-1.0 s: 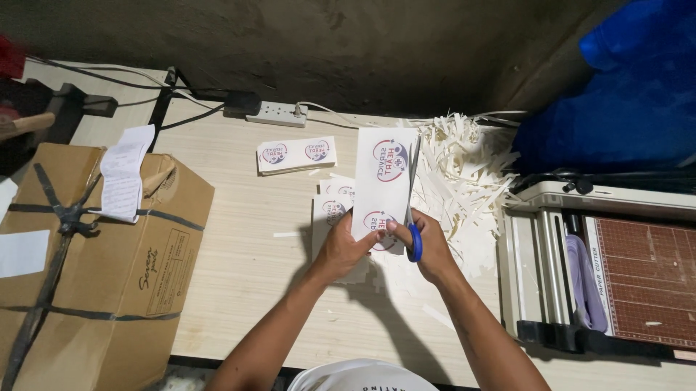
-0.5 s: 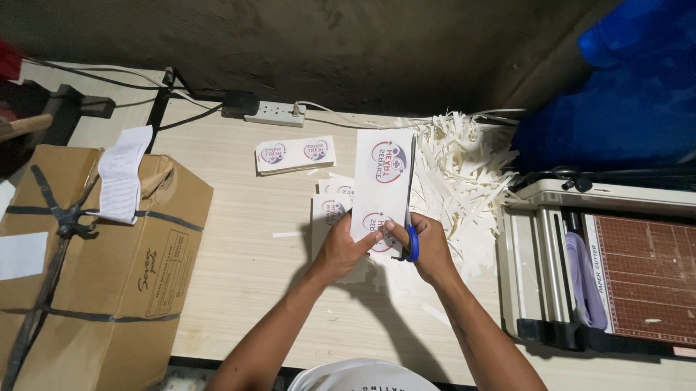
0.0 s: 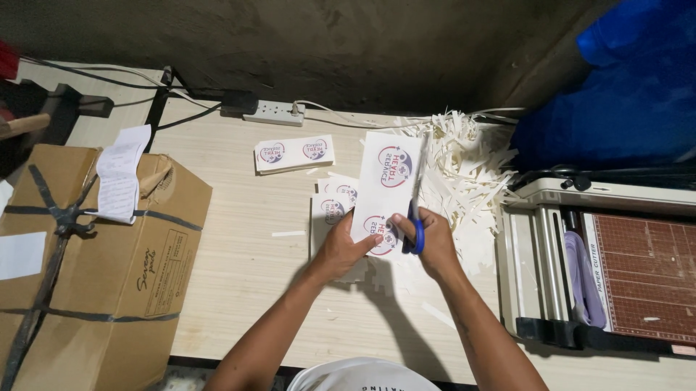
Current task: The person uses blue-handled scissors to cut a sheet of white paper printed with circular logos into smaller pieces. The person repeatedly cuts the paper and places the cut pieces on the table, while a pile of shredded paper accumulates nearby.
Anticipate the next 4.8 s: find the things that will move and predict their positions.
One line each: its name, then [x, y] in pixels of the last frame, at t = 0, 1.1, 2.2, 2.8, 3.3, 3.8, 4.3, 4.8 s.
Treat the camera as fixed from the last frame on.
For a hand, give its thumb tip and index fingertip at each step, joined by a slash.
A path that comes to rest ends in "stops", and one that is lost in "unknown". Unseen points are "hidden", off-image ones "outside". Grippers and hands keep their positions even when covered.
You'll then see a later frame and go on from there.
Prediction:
blue-handled scissors: [414, 206] [417, 215] [391, 243] [399, 231] [402, 228] [407, 228] [431, 214] [405, 233]
white paper sheet with two circular logos: [387, 195] [349, 210] [328, 193] [345, 203] [348, 204] [343, 199] [382, 193] [361, 158]
left hand: [382, 237]/[377, 216] [388, 224]/[384, 214] [369, 199]/[368, 195] [379, 212]/[380, 207] [382, 216]/[381, 212] [382, 216]/[380, 213] [381, 231]/[382, 222] [369, 202]/[362, 188]
right hand: [393, 217]/[393, 221] [391, 227]/[394, 230] [373, 263]/[380, 271] [379, 253]/[384, 258] [380, 247]/[388, 257] [386, 249]/[393, 255] [404, 235]/[409, 235] [387, 254]/[389, 250]

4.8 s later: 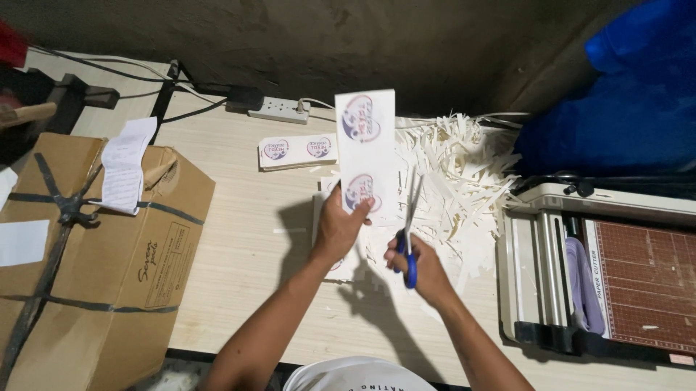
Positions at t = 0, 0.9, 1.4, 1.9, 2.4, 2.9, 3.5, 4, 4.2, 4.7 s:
blue-handled scissors: [408, 231] [390, 242] [395, 236] [396, 231] [404, 223] [407, 218] [413, 211] stops
white paper sheet with two circular logos: [367, 155] [369, 148] [380, 161] [381, 165] [388, 177] [391, 181] [395, 186] [397, 193] stops
left hand: [373, 199]/[366, 185] [375, 193]/[366, 181] [380, 206]/[371, 193] [382, 208]/[374, 194] [386, 219]/[380, 202] [389, 224]/[382, 209] [391, 230]/[387, 217] [394, 239]/[392, 222] stops
right hand: [389, 251]/[391, 247] [373, 264]/[378, 270] [375, 258]/[381, 265] [377, 253]/[385, 260] [384, 244]/[389, 251] [385, 237]/[389, 246] [391, 229]/[392, 235] [395, 222]/[393, 220] [395, 222]/[393, 222] [394, 222]/[394, 227]

